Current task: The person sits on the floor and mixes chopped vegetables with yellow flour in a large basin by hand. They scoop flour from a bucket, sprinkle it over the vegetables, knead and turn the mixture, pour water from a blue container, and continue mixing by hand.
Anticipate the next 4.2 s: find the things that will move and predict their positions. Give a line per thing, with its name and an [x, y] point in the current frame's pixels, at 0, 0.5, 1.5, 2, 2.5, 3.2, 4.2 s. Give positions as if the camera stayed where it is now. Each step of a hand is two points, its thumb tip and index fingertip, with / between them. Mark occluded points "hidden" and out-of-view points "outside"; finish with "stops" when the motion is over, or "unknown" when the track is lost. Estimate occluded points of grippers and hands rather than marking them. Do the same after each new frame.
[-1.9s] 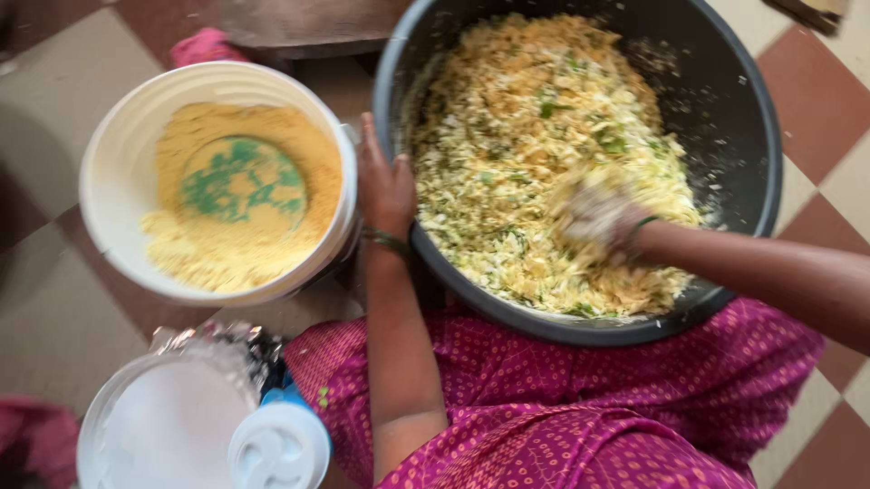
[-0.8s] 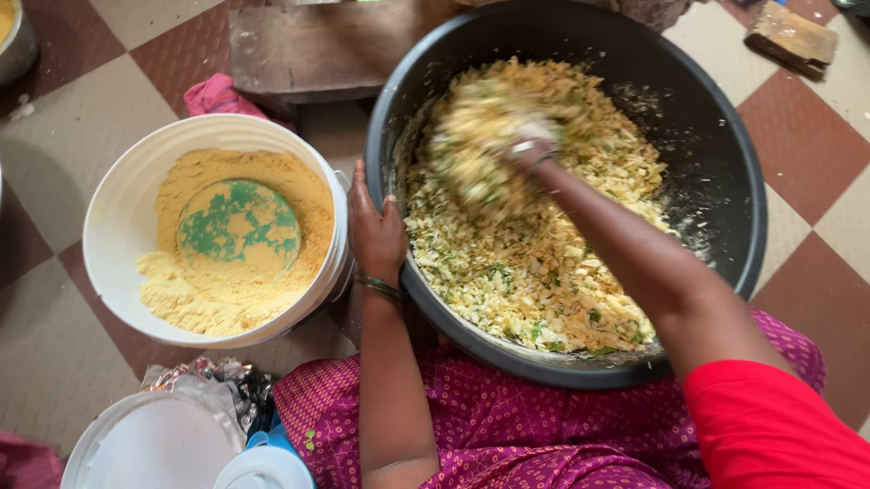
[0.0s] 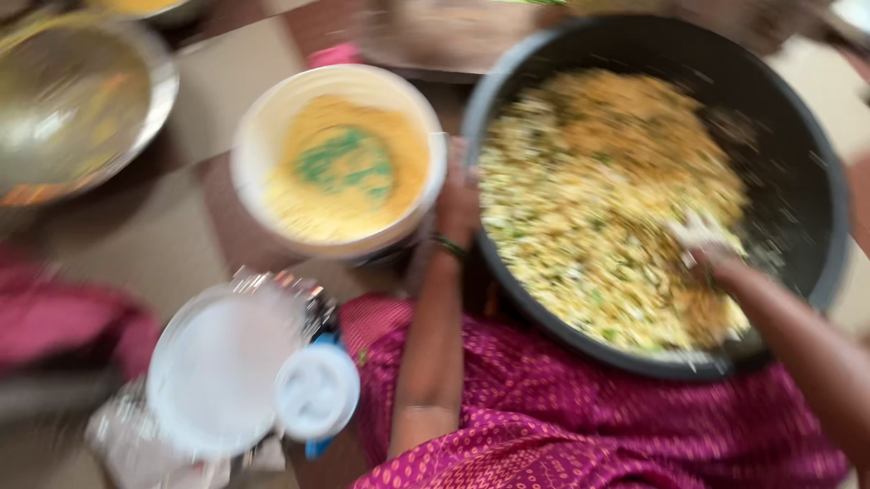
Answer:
white round bucket lid: [224, 371] [224, 371] [172, 186] [351, 148] [364, 132] [342, 155] [342, 155]
silver foil packet: hidden hidden [25, 323] [260, 203] [298, 172] [158, 252] [287, 441]
left hand: [476, 170]/[456, 136] [203, 257]/[154, 239] [241, 292]/[189, 285] [385, 226]/[374, 219] [434, 195]/[405, 156] [136, 204]/[139, 214] [333, 411]/[265, 386]
right hand: [678, 254]/[642, 209] [663, 237]/[645, 196] [657, 256]/[646, 238] [652, 248]/[643, 240] [655, 250]/[642, 237] [658, 239]/[646, 223] [591, 277]/[585, 257]

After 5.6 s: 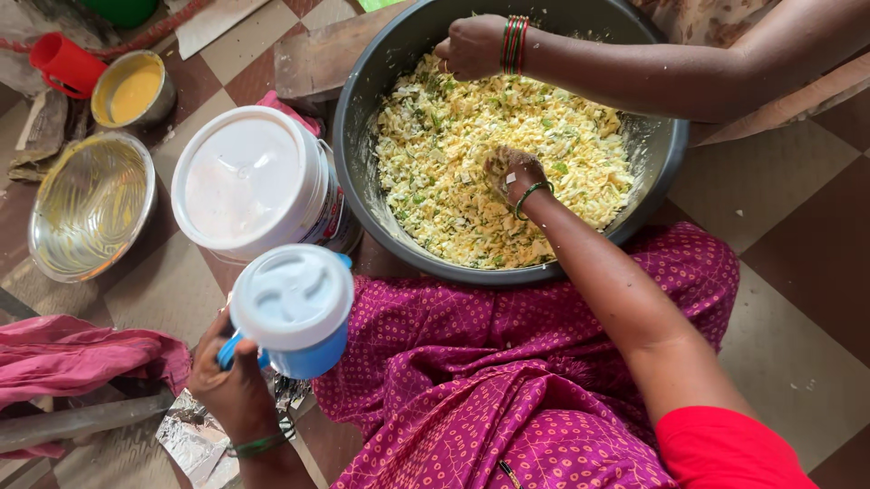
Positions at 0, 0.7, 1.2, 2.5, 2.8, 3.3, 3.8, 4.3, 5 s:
blue jug with white lid: [296, 310] [422, 207] [438, 111] [490, 153] [495, 48] [378, 74] [446, 132] [383, 96] [314, 128]
left hand: [248, 335]/[251, 344] [456, 181]/[419, 155] [485, 80]/[438, 69] [549, 129]/[499, 118] [554, 11]/[501, 4] [409, 31]/[363, 24] [501, 113]/[449, 94] [392, 56]/[344, 53] [219, 156]/[220, 128]
right hand: [509, 185]/[512, 182] [481, 195]/[479, 186] [473, 121]/[470, 115] [540, 172]/[530, 174] [501, 15]/[492, 19] [394, 72]/[387, 79] [482, 143]/[477, 152] [470, 80]/[464, 91] [443, 62]/[446, 70]

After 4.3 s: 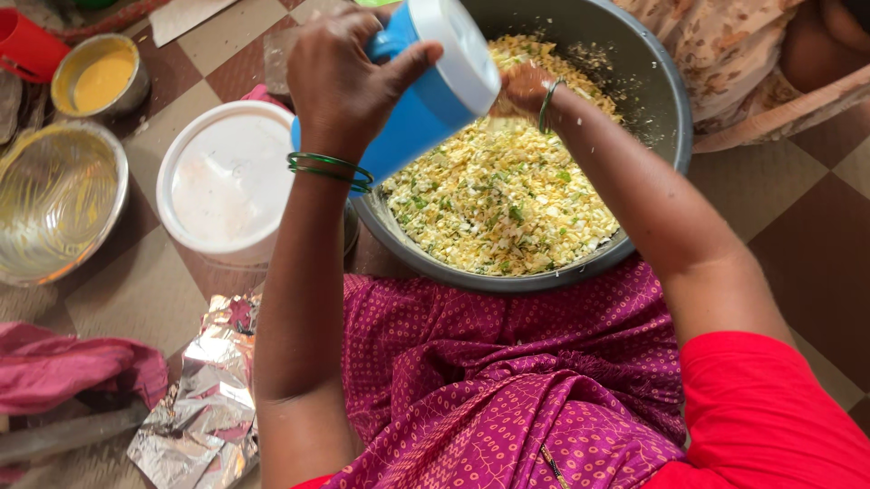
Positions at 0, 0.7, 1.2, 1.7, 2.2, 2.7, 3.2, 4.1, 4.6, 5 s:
blue jug with white lid: [408, 95] [339, 122] [266, 429] [314, 443] [324, 415] stops
chopped vegetable and flour mixture: [496, 170] [496, 170] [496, 149] [470, 169] [506, 152] [507, 166] [488, 170] [503, 166] [504, 173] [517, 175]
left hand: [438, 55]/[385, 50] [256, 149]/[251, 120] [191, 473]/[198, 454] outside [224, 352]/[206, 330] [364, 144]/[351, 131] [367, 149]/[339, 114] [372, 146]/[347, 120] stops
right hand: [483, 84]/[475, 94] [457, 65]/[458, 73] [465, 201]/[455, 164] [458, 194]/[448, 156] [485, 240]/[453, 195] [532, 203]/[513, 191] [423, 69]/[440, 79] [517, 202]/[504, 180] [424, 130]/[420, 127] [434, 183]/[429, 185]

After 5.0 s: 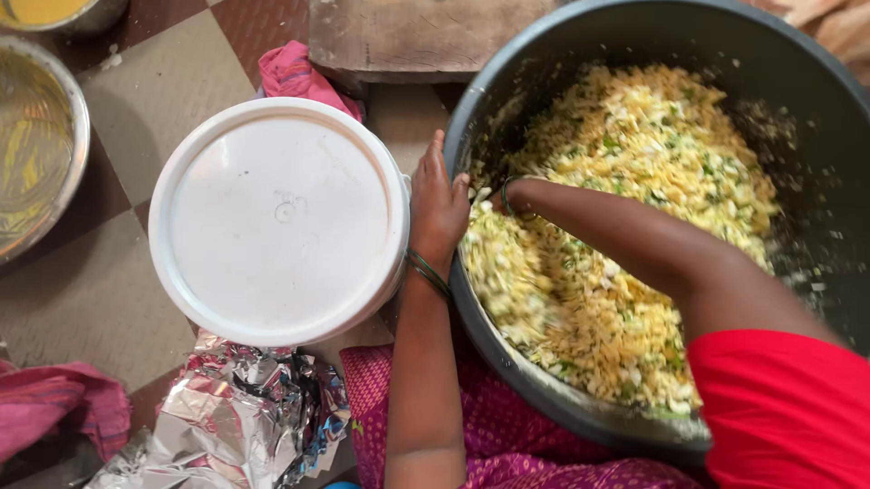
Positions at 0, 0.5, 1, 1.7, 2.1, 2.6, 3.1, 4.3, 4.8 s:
chopped vegetable and flour mixture: [618, 238] [618, 239] [613, 261] [609, 235] [596, 238] [608, 243] [598, 252] [600, 251] [611, 269]
right hand: [501, 217]/[489, 214] [693, 222]/[669, 211] [619, 131]/[614, 135] [651, 339]/[628, 294] [638, 216]/[675, 181] [535, 309]/[504, 261] [690, 117]/[671, 109] [774, 240]/[754, 235] [646, 146]/[656, 145]

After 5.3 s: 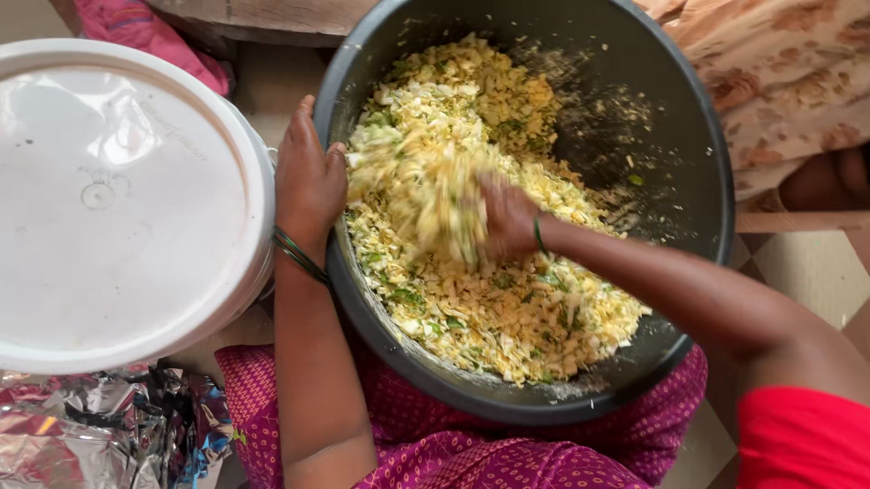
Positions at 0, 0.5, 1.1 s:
right hand: [477, 249]/[474, 184] [563, 173]/[558, 179] [466, 123]/[470, 113]

